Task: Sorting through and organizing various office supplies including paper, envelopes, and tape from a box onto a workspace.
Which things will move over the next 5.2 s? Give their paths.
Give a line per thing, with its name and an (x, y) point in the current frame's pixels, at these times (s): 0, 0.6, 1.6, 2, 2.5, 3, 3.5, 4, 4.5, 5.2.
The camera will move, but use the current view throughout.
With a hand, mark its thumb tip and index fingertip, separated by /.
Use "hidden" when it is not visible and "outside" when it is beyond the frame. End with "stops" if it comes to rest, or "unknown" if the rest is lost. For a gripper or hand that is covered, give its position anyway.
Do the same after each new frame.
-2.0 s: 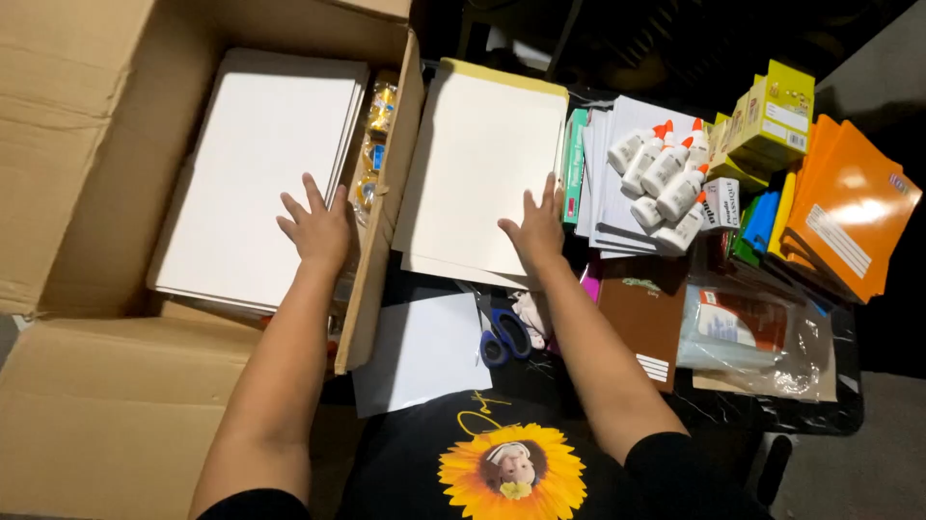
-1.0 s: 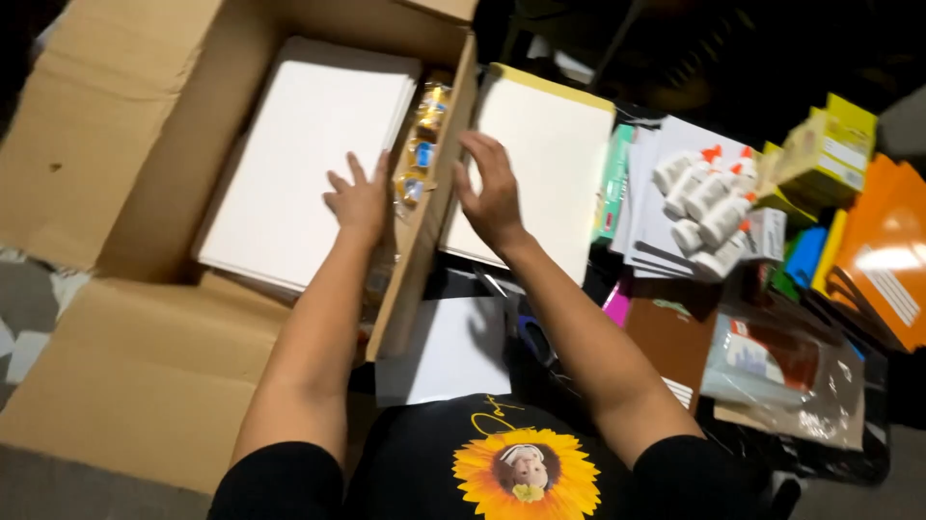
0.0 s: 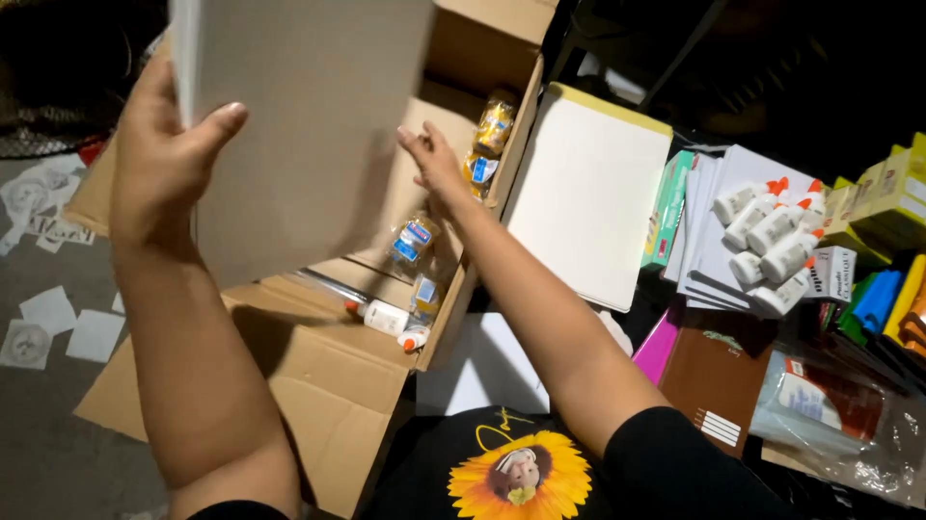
stack of white folders: (304, 123) (420, 74) (426, 182) (456, 224) (459, 225) (463, 219) (463, 226) (462, 224) (467, 225) (442, 300)
cream folder: hidden hidden (528, 250) (715, 177) (624, 200) (604, 190) stops
left hand: (242, 109)/(217, 64) (335, 119)/(307, 70) (384, 195)/(383, 193) (392, 209)/(393, 204) (394, 207)/(395, 201) (371, 204)/(394, 197) (391, 208)/(381, 200) (384, 204)/(378, 200) (388, 206)/(379, 201) (379, 207)/(357, 174)
right hand: (403, 134)/(422, 126) (534, 111)/(538, 89) (542, 212)/(558, 207) (746, 173)/(746, 165) (648, 190)/(666, 185) (597, 226)/(616, 217) (581, 219)/(563, 228) (583, 215)/(579, 210) (576, 225)/(567, 211) (627, 176)/(628, 154)

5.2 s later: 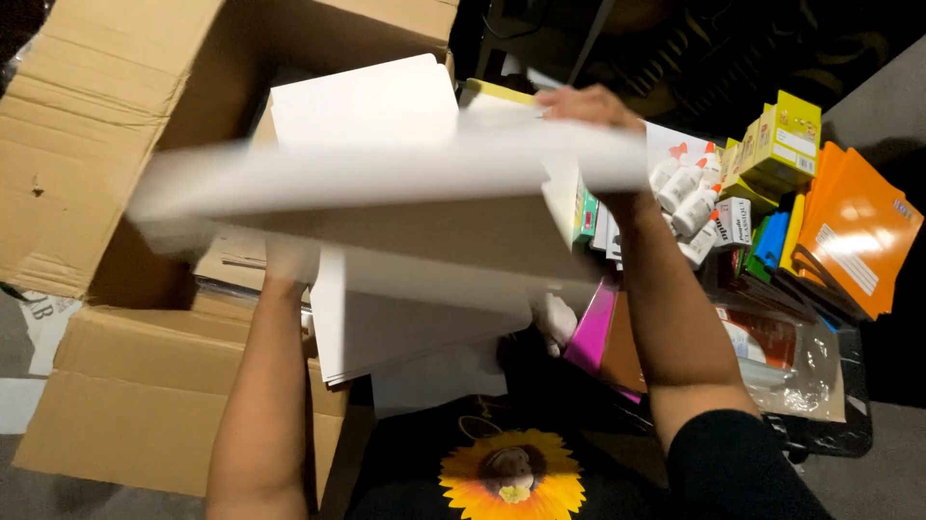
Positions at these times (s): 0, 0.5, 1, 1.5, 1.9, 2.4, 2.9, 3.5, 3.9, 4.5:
stack of white folders: (398, 296) (402, 286) (396, 202) (394, 208) (396, 216) (399, 216) (392, 212) (396, 203) (406, 212) (401, 233)
white folder: hidden hidden hidden (387, 184) (397, 197) (410, 192) (540, 157) (552, 171) (528, 178) (553, 158)
white folder: hidden hidden hidden hidden hidden hidden (387, 197) (396, 188) (410, 197) (442, 200)
left hand: (317, 210)/(288, 178) (303, 208)/(310, 190) (316, 190)/(317, 188) (313, 188)/(309, 176) (310, 195)/(309, 187) (310, 194)/(323, 198) (309, 201)/(316, 201) (288, 193)/(299, 186) (302, 194)/(312, 191) (334, 204)/(334, 193)
right hand: (557, 149)/(554, 128) (546, 51)/(534, 50) (478, 127)/(469, 130) (487, 134)/(478, 143) (477, 201)/(495, 178) (481, 226)/(508, 205) (599, 200)/(614, 194) (606, 206)/(613, 203) (536, 224)/(563, 203) (516, 203)/(513, 202)

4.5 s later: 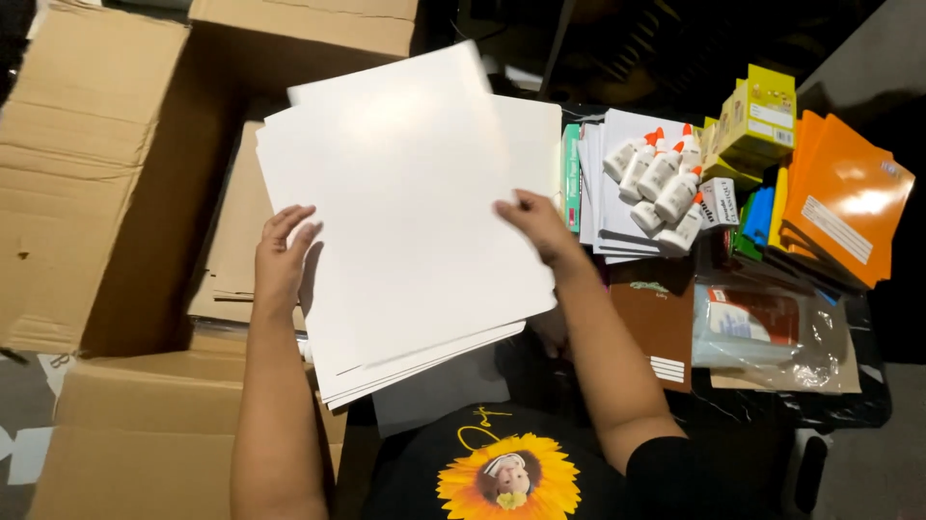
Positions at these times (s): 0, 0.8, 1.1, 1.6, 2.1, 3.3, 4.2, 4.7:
stack of white folders: (383, 246) (375, 243) (373, 229) (361, 257) (375, 237) (345, 225) (348, 228) (369, 220)
white folder: (420, 209) (502, 186) (501, 180) (559, 141) (559, 141) hidden hidden hidden
white folder: hidden (385, 218) (399, 209) (498, 193) (589, 127) (525, 167) (512, 162) (500, 157)
white folder: hidden hidden hidden hidden (383, 227) (347, 215) hidden (718, 24)
left hand: (312, 225)/(312, 213) (302, 243)/(281, 236) (310, 240)/(281, 229) (311, 220)/(316, 216) (301, 227)/(279, 221) (263, 228)/(241, 218) (281, 225)/(262, 207) (286, 219)/(273, 203)
right hand: (494, 205)/(491, 204) (540, 205)/(561, 199) (526, 219)/(541, 200) (522, 173)/(522, 161) (656, 131)/(657, 124) (525, 184)/(556, 155) (559, 173)/(554, 163) (652, 136)/(663, 120)

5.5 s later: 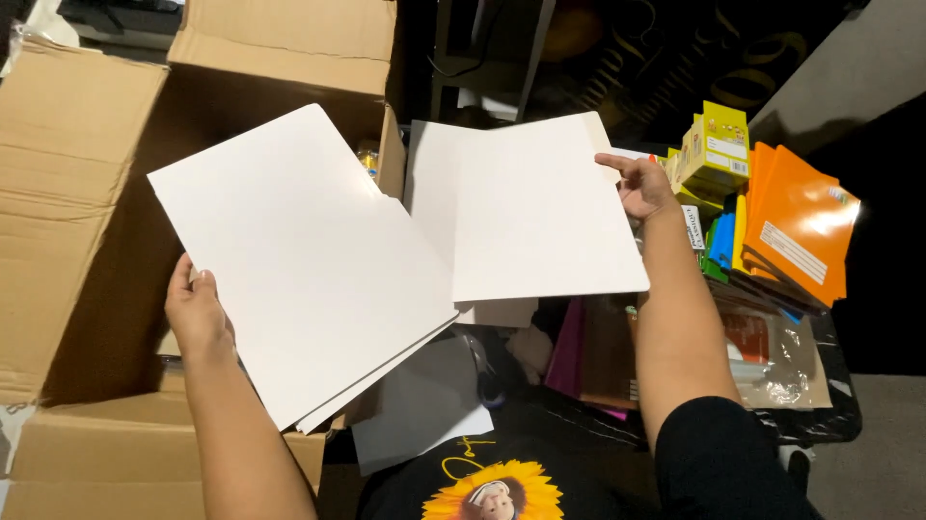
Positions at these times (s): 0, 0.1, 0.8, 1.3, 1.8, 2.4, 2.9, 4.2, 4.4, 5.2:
stack of white folders: (301, 263) (302, 262) (313, 265) (329, 251) (343, 273) (321, 259) (285, 259) (349, 250) (345, 252) (318, 282)
white folder: (543, 209) (549, 200) (474, 221) (402, 202) (402, 202) (402, 202) (402, 202) hidden hidden hidden
white folder: hidden hidden hidden (343, 249) (390, 255) (518, 136) (533, 190) (466, 193) stops
white folder: hidden hidden hidden hidden hidden hidden hidden (327, 250) (283, 271) (181, 267)
left hand: (205, 271)/(194, 253) (201, 270)/(194, 252) (216, 274)/(207, 256) (256, 263)/(237, 241) (279, 259)/(268, 244) (235, 255)/(242, 244) (191, 271)/(195, 257) (273, 262)/(265, 238) (272, 254)/(270, 245) (247, 244)/(272, 239)
right hand: (624, 172)/(599, 157) (611, 157)/(600, 149) (550, 179)/(543, 155) (491, 239)/(491, 212) (469, 180)/(470, 183) (589, 145)/(594, 134) (594, 185)/(589, 175) (470, 191)/(461, 215) (448, 218)/(451, 216) (467, 163)/(465, 169)

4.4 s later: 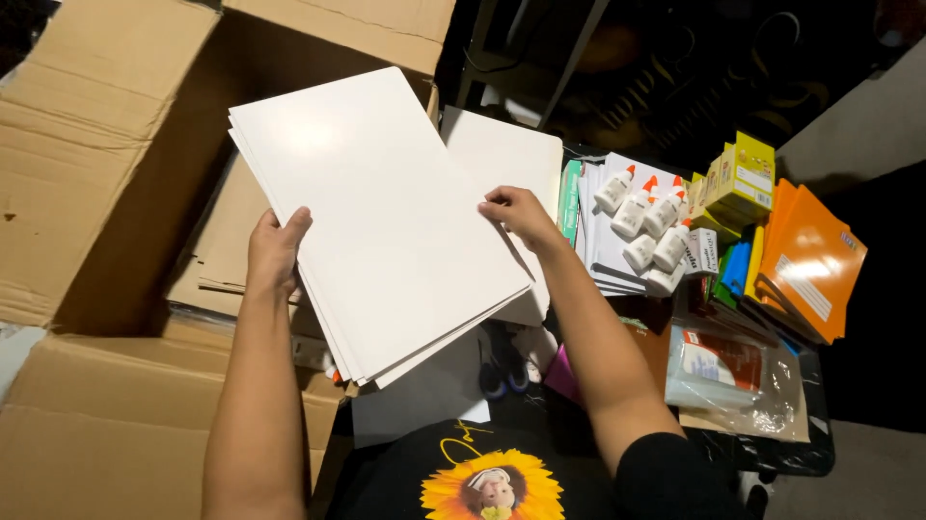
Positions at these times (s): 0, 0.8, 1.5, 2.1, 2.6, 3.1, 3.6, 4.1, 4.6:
stack of white folders: (376, 224) (346, 249) (334, 229) (321, 213) (340, 211) (395, 242) (390, 241) (372, 254) (360, 232)
white folder: (379, 217) (449, 158) (668, 225) (615, 186) (594, 204) (546, 191) stops
white folder: hidden hidden hidden hidden hidden (406, 234) (395, 235) (440, 195) (624, 117)
left hand: (306, 213)/(303, 205) (284, 199)/(307, 199) (242, 209)/(263, 209) (220, 207)/(242, 202) (246, 202)/(278, 197) (294, 206)/(316, 207) (296, 207)/(313, 203) (318, 211)/(325, 206) (277, 208)/(288, 205)
right hand: (483, 206)/(485, 205) (513, 155)/(509, 161) (598, 204)/(585, 192) (638, 184)/(639, 172) (608, 194)/(605, 179) (535, 215)/(556, 186) (511, 221)/(519, 211) (524, 178)/(523, 179) (664, 162)/(660, 159)

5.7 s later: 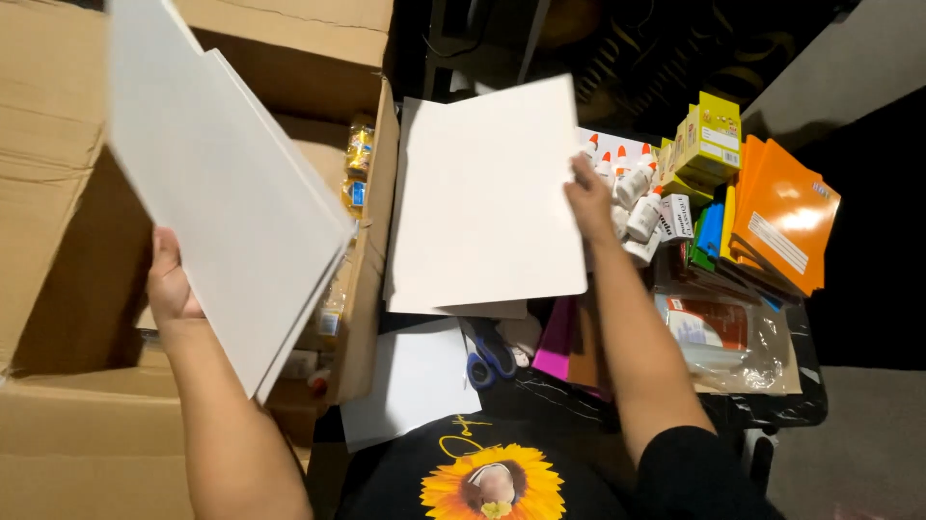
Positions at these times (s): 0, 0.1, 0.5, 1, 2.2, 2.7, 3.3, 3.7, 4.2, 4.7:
stack of white folders: (229, 202) (257, 202) (331, 232) (342, 233) (362, 218) (368, 237) (346, 259) (333, 226) (295, 210) (321, 209)
white folder: (489, 199) (475, 199) (453, 180) (453, 180) (453, 180) (453, 180) (453, 180) (453, 180) hidden hidden
white folder: hidden hidden (331, 228) (341, 229) (371, 203) (374, 215) (403, 205) (686, 59) (492, 205) (472, 199)
left hand: (160, 230)/(183, 204) (183, 224)/(204, 200) (251, 227)/(232, 197) (258, 225)/(262, 209) (274, 219)/(289, 216) (279, 223)/(291, 217) (281, 224)/(293, 235) (238, 217)/(261, 223) (198, 216)/(253, 198) (216, 214)/(267, 199)
right hand: (566, 187)/(576, 159) (544, 195)/(548, 169) (489, 228)/(500, 195) (455, 184)/(449, 200) (456, 191)/(462, 200) (467, 200)/(457, 210) (477, 177)/(479, 172) (643, 105)/(656, 103) (554, 190)/(546, 184) (538, 210)/(518, 198)

